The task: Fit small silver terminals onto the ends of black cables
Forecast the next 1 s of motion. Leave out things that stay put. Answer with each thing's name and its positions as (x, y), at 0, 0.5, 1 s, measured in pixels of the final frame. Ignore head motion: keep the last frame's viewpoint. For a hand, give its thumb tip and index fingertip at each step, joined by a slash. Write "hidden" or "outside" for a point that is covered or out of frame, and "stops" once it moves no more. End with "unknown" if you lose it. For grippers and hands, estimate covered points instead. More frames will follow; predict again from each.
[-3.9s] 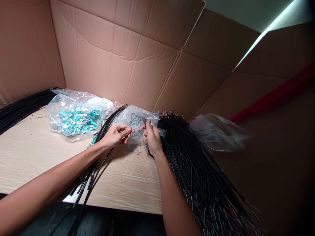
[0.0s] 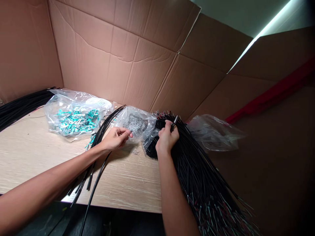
short black cable piece: hidden (100, 113) (143, 123)
left hand: (134, 132)/(132, 138) (132, 130)/(129, 135) (130, 125)/(127, 129)

